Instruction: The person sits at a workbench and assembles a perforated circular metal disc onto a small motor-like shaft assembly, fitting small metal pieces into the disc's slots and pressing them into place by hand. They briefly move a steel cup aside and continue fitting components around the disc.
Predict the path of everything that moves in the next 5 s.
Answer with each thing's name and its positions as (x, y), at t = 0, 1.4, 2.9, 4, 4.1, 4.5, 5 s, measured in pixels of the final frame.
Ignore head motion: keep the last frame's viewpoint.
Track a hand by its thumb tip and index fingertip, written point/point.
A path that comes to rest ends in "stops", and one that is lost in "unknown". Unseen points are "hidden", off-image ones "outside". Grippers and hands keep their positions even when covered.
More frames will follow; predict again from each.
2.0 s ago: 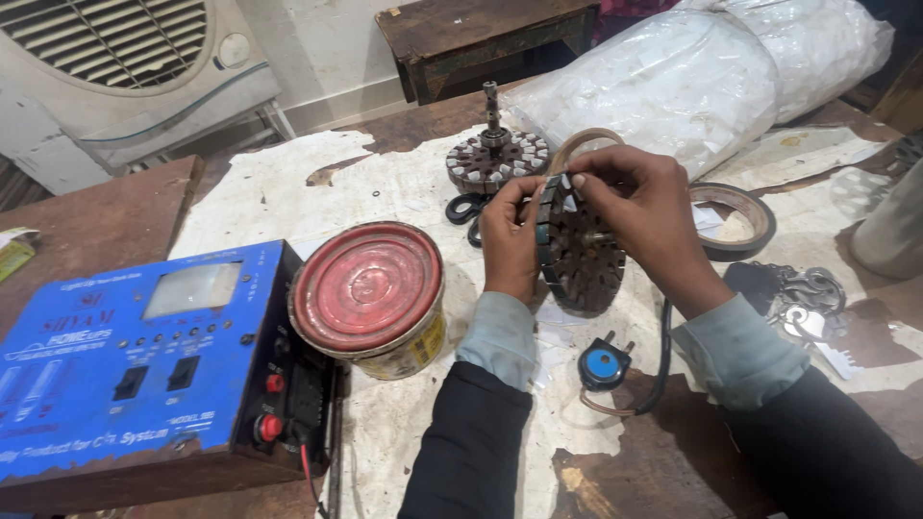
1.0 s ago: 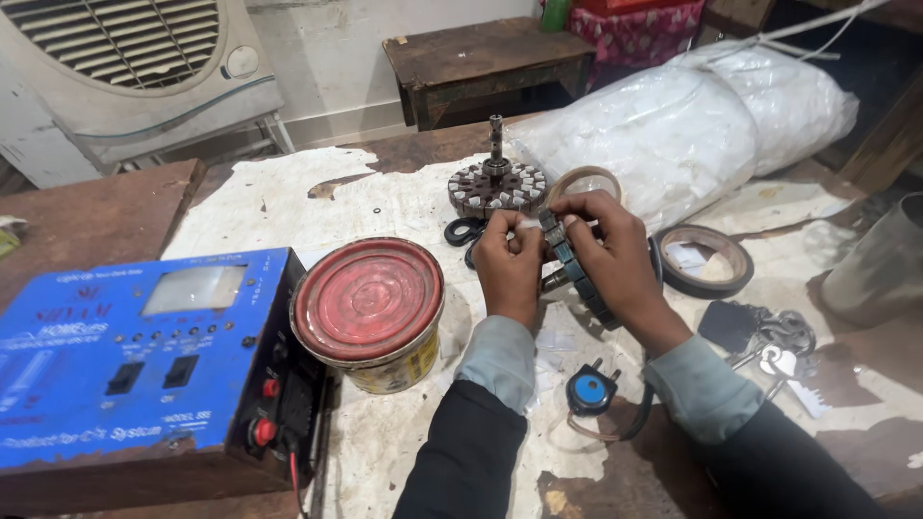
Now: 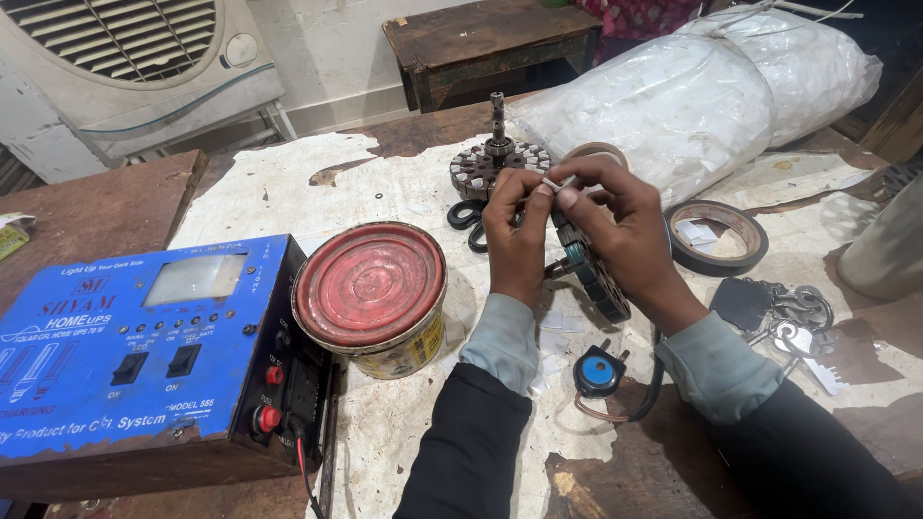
slotted round metal stator disc with shaft: (591, 262) (550, 232) (563, 235) stops
small white insulation paper piece: (552, 185) hidden (569, 188) (570, 174) (567, 173) (571, 178) (574, 201)
left hand: (546, 186)/(552, 192) (504, 187)/(504, 173) (554, 196)/(541, 168) (568, 199)/(572, 184) (571, 198)/(572, 185) (571, 199)/(574, 186) (577, 201)/(524, 132)
right hand: (560, 195)/(555, 170) (606, 184)/(605, 188) (583, 192)/(576, 177) (579, 196)/(573, 184) (578, 197)/(572, 187) (580, 210)/(573, 178) (588, 201)/(573, 197)

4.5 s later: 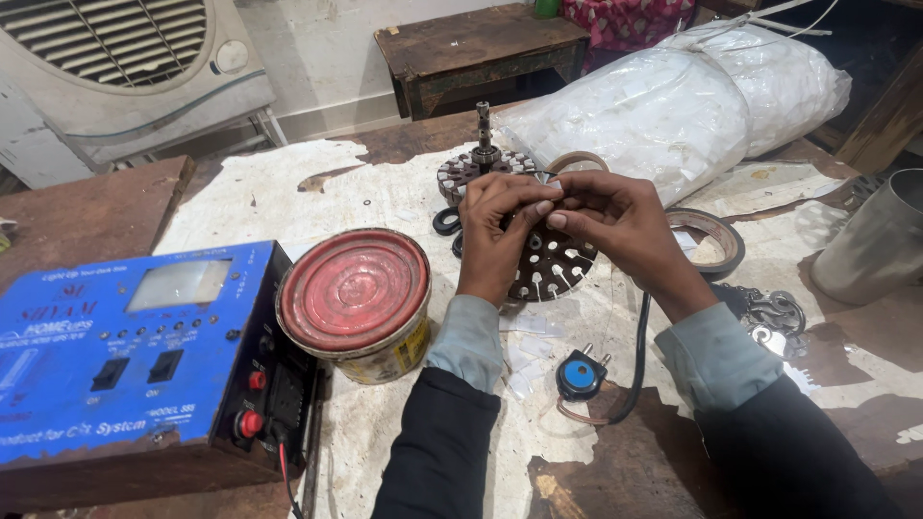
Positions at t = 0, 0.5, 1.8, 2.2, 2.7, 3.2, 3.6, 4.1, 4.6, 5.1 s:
small white insulation paper piece: (554, 186) (557, 209) (564, 201) (558, 199) (555, 199) (554, 195) (554, 195) (551, 207) (545, 203) (539, 200)
left hand: (554, 206)/(557, 194) (560, 209)/(508, 141) (525, 194)/(536, 192) (527, 191)/(536, 191) (526, 192)/(535, 187) (529, 192)/(536, 187) (523, 195)/(532, 190) (523, 190)/(528, 180) (510, 199)/(523, 179) (532, 204)/(527, 185)
right hand: (562, 217)/(556, 186) (570, 208)/(556, 205) (568, 199)/(566, 189) (563, 196)/(565, 186) (559, 191)/(560, 181) (554, 197)/(569, 191) (553, 203)/(560, 188) (552, 207)/(551, 190) (560, 191)/(572, 145) (548, 204)/(564, 155)

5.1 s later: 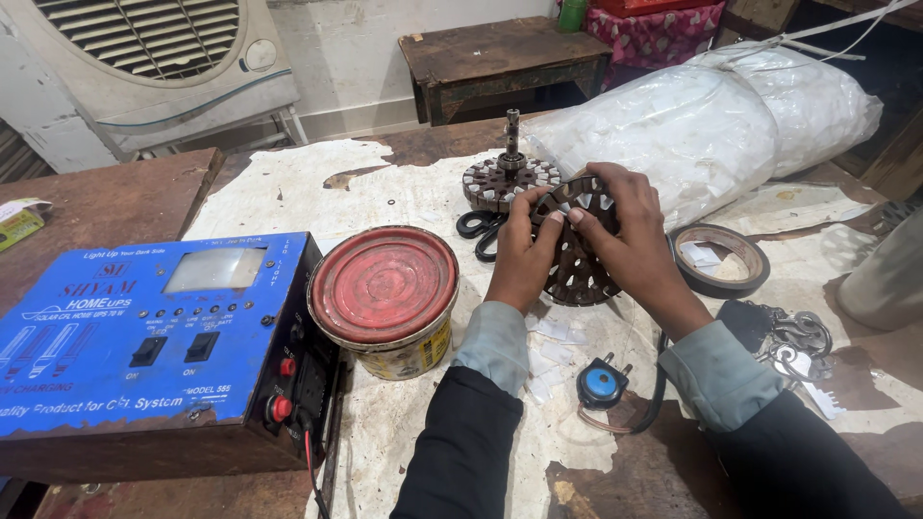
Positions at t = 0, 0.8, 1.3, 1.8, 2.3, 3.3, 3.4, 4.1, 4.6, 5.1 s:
small white insulation paper piece: hidden hidden hidden hidden hidden hidden hidden (521, 326) (517, 318) (582, 197)
left hand: (556, 213)/(551, 193) (537, 200)/(540, 192) (563, 216)/(544, 206) (561, 214)/(545, 202) (522, 194)/(546, 200) (555, 211)/(549, 210) (553, 206)/(553, 212) (531, 196)/(536, 195) (529, 196)/(534, 197) (526, 202)/(552, 182)
right hand: (574, 214)/(592, 166) (573, 230)/(592, 167) (575, 229)/(590, 167) (575, 229)/(589, 167) (570, 231)/(587, 166) (569, 233)/(585, 171) (567, 236)/(584, 169) (527, 323)/(527, 311) (523, 331)/(523, 318) (581, 206)/(580, 175)

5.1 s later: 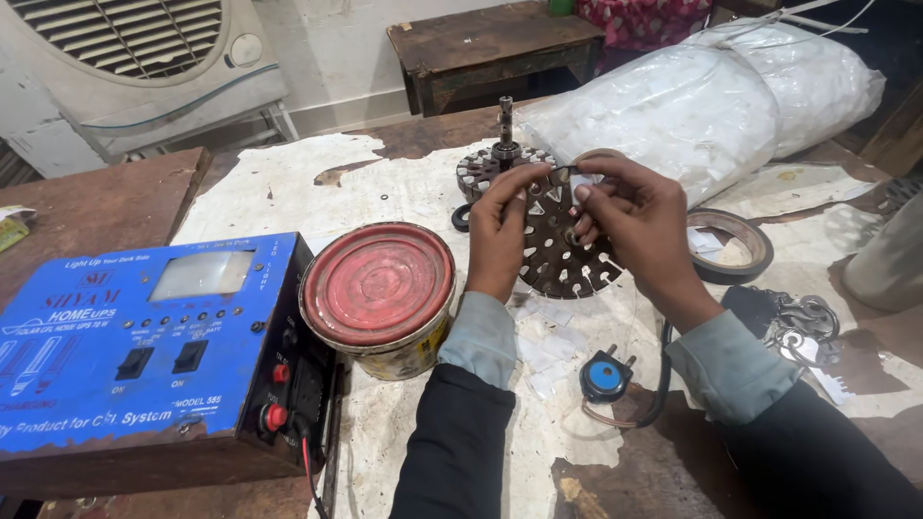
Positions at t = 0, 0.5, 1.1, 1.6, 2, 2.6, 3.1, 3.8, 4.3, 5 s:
small white insulation paper piece: (580, 185) (567, 192) (568, 196) (544, 191) (556, 203) (558, 215) (558, 209) (560, 201) stops
left hand: (521, 191)/(548, 170) (545, 194)/(556, 178) (560, 195)/(567, 190) (538, 191)/(536, 188) (547, 199)/(549, 199) (552, 207)/(556, 203) (549, 209)/(557, 206) (555, 207)/(556, 194) (557, 200)/(553, 195) (548, 208)/(553, 200)
right hand: (579, 194)/(577, 162) (571, 205)/(566, 169) (575, 193)/(576, 188) (560, 213)/(561, 199) (562, 219)/(562, 172) (556, 231)/(556, 190) (556, 233)/(557, 197) (581, 211)/(564, 177) (567, 202)/(571, 183) (562, 220)/(563, 186)

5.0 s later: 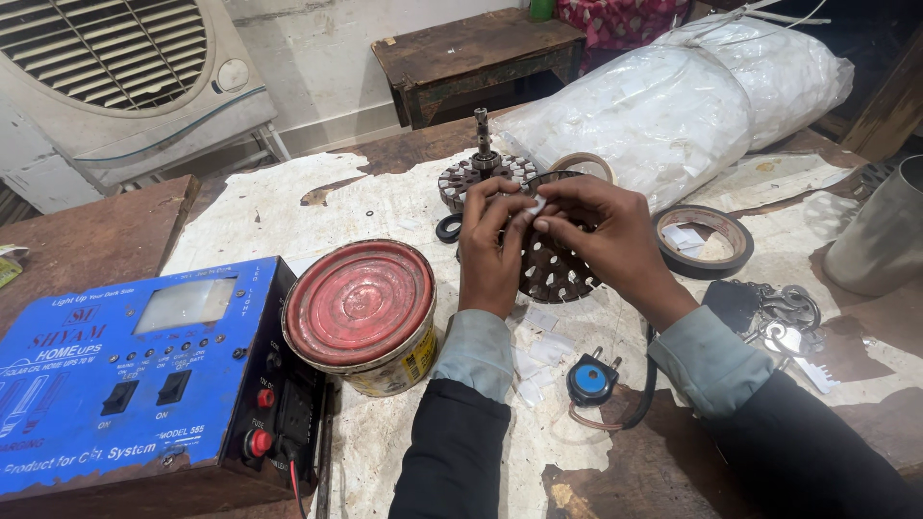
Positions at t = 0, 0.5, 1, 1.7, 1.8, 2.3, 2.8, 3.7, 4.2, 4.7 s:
left hand: (528, 214)/(532, 205) (539, 221)/(537, 210) (529, 219)/(529, 206) (536, 214)/(528, 186) (538, 211)/(522, 184) (527, 203)/(525, 196) (533, 211)/(531, 204) stops
right hand: (543, 225)/(541, 191) (549, 220)/(547, 191) (548, 211)/(547, 183) (554, 208)/(552, 198) (553, 206)/(551, 196) (539, 226)/(537, 189) (546, 231)/(545, 201) (545, 229)/(546, 206) (550, 214)/(553, 199) (547, 215)/(541, 207)

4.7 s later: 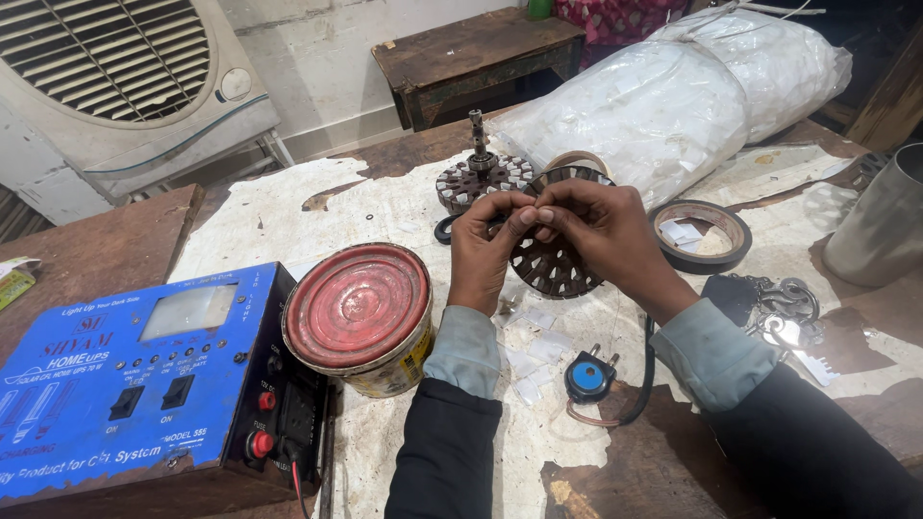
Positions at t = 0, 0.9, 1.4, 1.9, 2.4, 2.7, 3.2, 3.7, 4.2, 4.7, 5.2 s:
slotted round metal stator disc with shaft: (562, 234) (562, 234) (561, 236) (549, 238) (563, 239) (563, 240) (558, 240) (553, 238) (543, 242) (554, 251) (557, 252)
small white insulation paper piece: hidden hidden (580, 178) (554, 189) (570, 172) (570, 180) (557, 204) (555, 185) (540, 199) (541, 192) (546, 192)
left hand: (532, 211)/(529, 203) (536, 204)/(535, 188) (527, 199)/(521, 179) (521, 192)/(519, 180) (541, 190)/(556, 174) (547, 194)/(562, 174) (538, 195)/(554, 176) (527, 193)/(537, 178) (494, 187)/(508, 191) (533, 199)/(521, 198) (539, 201)/(525, 200)
right hand: (543, 214)/(537, 206) (546, 211)/(542, 208) (585, 178)/(582, 176) (560, 189)/(562, 182) (574, 183)/(579, 178) (577, 185)/(586, 182) (569, 186)/(573, 175) (553, 195)/(564, 172) (558, 187)/(552, 168) (552, 194)/(558, 187) (558, 190)/(566, 184)

